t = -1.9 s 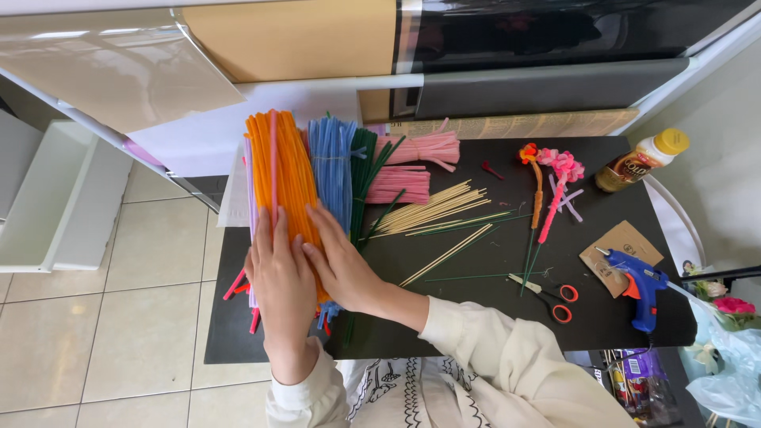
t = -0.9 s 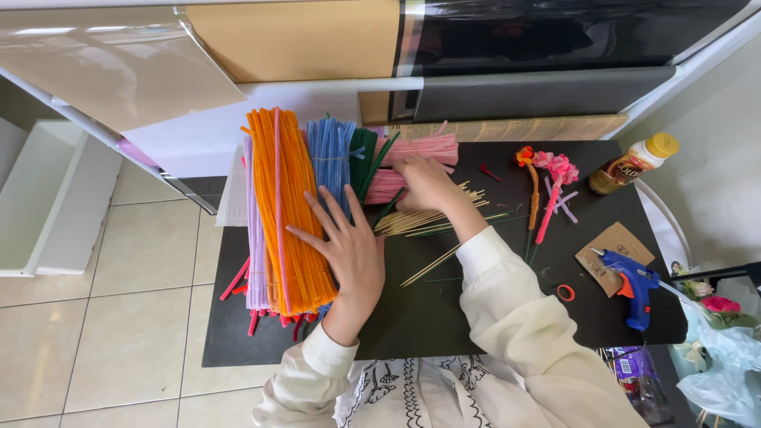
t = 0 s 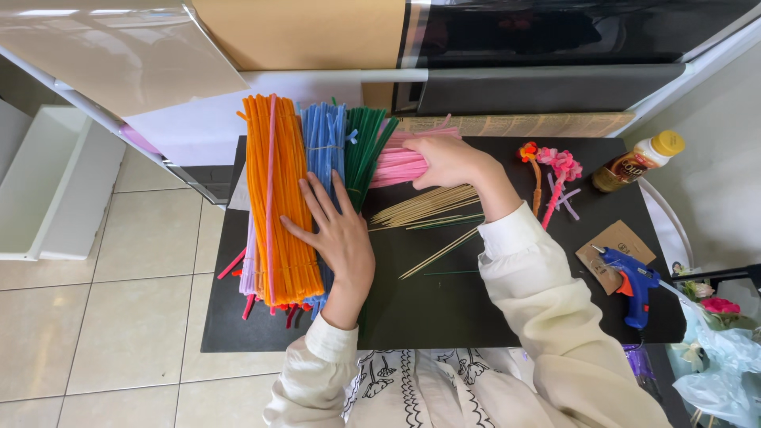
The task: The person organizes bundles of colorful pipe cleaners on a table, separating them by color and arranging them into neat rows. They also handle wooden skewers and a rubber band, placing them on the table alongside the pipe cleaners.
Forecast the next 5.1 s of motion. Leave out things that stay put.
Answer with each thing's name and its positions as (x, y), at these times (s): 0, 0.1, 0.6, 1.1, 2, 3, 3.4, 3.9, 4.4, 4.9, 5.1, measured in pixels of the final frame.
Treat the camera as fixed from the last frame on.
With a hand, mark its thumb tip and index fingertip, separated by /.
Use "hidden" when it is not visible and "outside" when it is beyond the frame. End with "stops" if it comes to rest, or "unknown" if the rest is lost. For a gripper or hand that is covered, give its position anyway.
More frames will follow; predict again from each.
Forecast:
bright pink pipe cleaner bundle: (392, 166) (392, 167) (403, 164) (429, 164) (547, 164) (271, 247) (212, 287) (206, 276) (232, 262) (385, 217) (442, 219)
single dark green pipe cleaner: (372, 312) (372, 312) (372, 312) (372, 312) hidden hidden (372, 288) (459, 248) (353, 204) hidden hidden
left hand: (355, 219)/(334, 173) (356, 223)/(332, 173) (353, 218)/(330, 168) (351, 214)/(336, 170) (374, 218)/(346, 172) (277, 284)/(276, 245) (213, 303)/(245, 268) (188, 295)/(235, 243) (226, 275)/(272, 234) (383, 222)/(350, 196) (446, 227)/(404, 191)
right hand: (420, 185)/(402, 154) (419, 183)/(402, 153) (439, 171)/(416, 145) (485, 177)/(475, 150) (618, 218)/(621, 171) (406, 275)/(396, 263) (363, 282)/(369, 287) (485, 277)/(489, 279) (350, 211)/(358, 208) (396, 282)/(396, 214) (429, 261)/(426, 220)

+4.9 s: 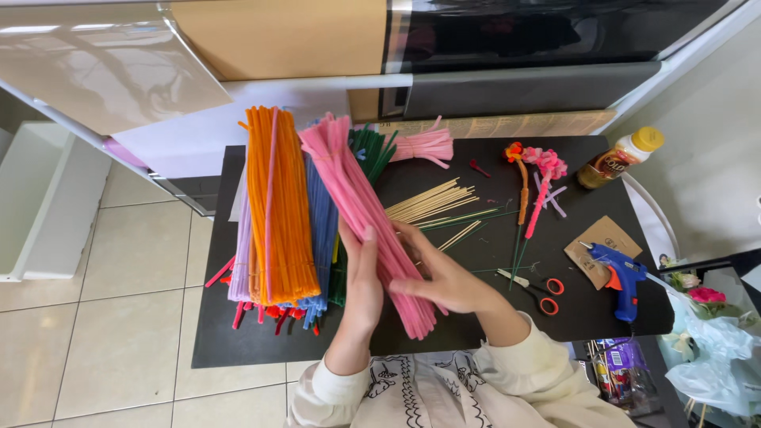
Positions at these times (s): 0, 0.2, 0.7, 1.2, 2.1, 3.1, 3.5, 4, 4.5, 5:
bright pink pipe cleaner bundle: (371, 224) (417, 225) (431, 222) (434, 233) (426, 237) (425, 241) (423, 241) (421, 235) stops
left hand: (372, 228)/(338, 203) (435, 229)/(393, 196) (462, 207)/(453, 191) (448, 198)/(450, 197) (399, 176)/(439, 202) (405, 174)/(436, 205) (401, 175)/(433, 204) (406, 172)/(435, 193) (409, 173)/(440, 195) (405, 173)/(433, 195)
right hand: (388, 287)/(386, 218) (420, 265)/(416, 223) (421, 292)/(415, 263) (444, 287)/(427, 277) (427, 265)/(420, 277) (422, 271)/(418, 281) (416, 266)/(406, 278) (427, 216)/(448, 193) (476, 187)/(479, 186) (419, 240)/(417, 225)

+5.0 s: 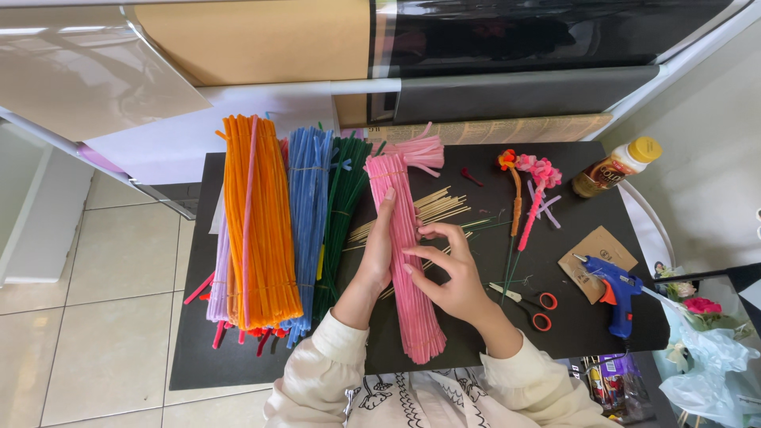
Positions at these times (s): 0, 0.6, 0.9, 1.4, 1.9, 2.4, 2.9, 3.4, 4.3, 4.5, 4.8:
bright pink pipe cleaner bundle: (404, 257) (406, 259) (404, 258) (410, 249) (420, 261) (414, 269) stops
left hand: (389, 191)/(420, 212) (396, 194)/(423, 215) (390, 193)/(417, 214) (401, 200)/(413, 211) (416, 225)/(434, 197) (413, 219)/(412, 235) (421, 227)/(408, 244) stops
right hand: (404, 263)/(402, 248) (413, 257)/(412, 255) (450, 238)/(453, 243) (399, 290)/(418, 247) (428, 303)/(405, 289) (410, 312)/(404, 302) (398, 304)/(404, 308) stops

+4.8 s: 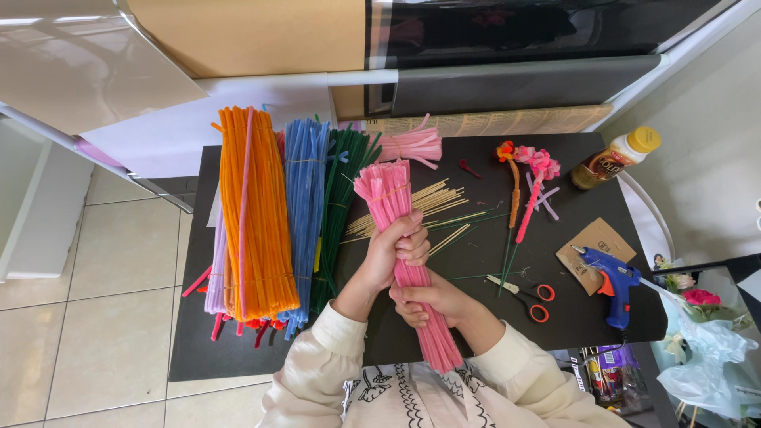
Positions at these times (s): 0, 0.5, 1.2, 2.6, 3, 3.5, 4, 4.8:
bright pink pipe cleaner bundle: (410, 262) (410, 261) (414, 258) (405, 232) (394, 229) (377, 251) (380, 262) (388, 223)
left hand: (419, 216)/(405, 233) (419, 216)/(404, 233) (401, 216)/(430, 197) (440, 236)/(433, 231) (423, 222)/(425, 244) (387, 210)/(382, 221) (390, 231)/(379, 261) (438, 247)/(432, 262)
right hand: (393, 295)/(401, 297) (392, 295)/(401, 298) (403, 295)/(406, 293) (401, 304)/(409, 289) (403, 308)/(407, 289) (407, 323)/(405, 296) (409, 323)/(411, 305) (408, 298)/(408, 287)

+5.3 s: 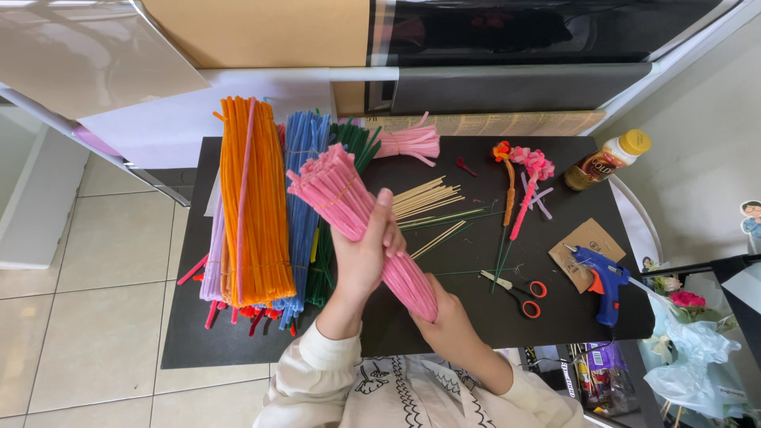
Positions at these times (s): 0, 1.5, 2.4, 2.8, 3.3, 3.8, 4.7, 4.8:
bright pink pipe cleaner bundle: (367, 233) (377, 242) (386, 252) (395, 236) (397, 212) (407, 228) (394, 239) (394, 238)
left hand: (388, 195)/(387, 221) (381, 192)/(375, 219) (380, 197)/(375, 211) (425, 213)/(417, 232) (447, 236)/(441, 254) (443, 251)/(433, 221) (405, 205)/(406, 191) (400, 197)/(398, 181)
right hand: (409, 304)/(408, 290) (424, 311)/(422, 290) (417, 308)/(413, 290) (404, 297)/(406, 267) (410, 286)/(405, 268) (412, 311)/(406, 300) (407, 323)/(405, 316) (409, 326)/(405, 318)

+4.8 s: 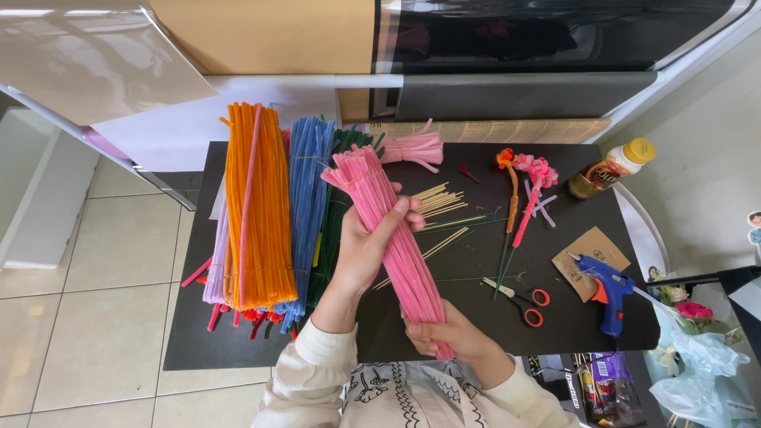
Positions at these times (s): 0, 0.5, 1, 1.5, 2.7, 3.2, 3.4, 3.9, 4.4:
bright pink pipe cleaner bundle: (395, 244) (384, 256) (398, 246) (394, 241) (377, 233) (382, 228) (379, 229) (361, 237) (359, 244)
left hand: (400, 202)/(399, 187) (347, 186)/(363, 156) (408, 220)/(411, 189) (406, 216)/(413, 223) (406, 228)/(408, 236) (421, 238)/(423, 253) (415, 236)/(421, 252) (373, 209)/(369, 222) (357, 195)/(356, 216)
right hand: (408, 332)/(405, 323) (396, 337)/(395, 328) (401, 326)/(400, 315) (399, 313)/(402, 305) (410, 292)/(415, 279) (415, 297)/(420, 260) (412, 300)/(415, 271) (405, 307)/(409, 288) (404, 313)/(408, 295)

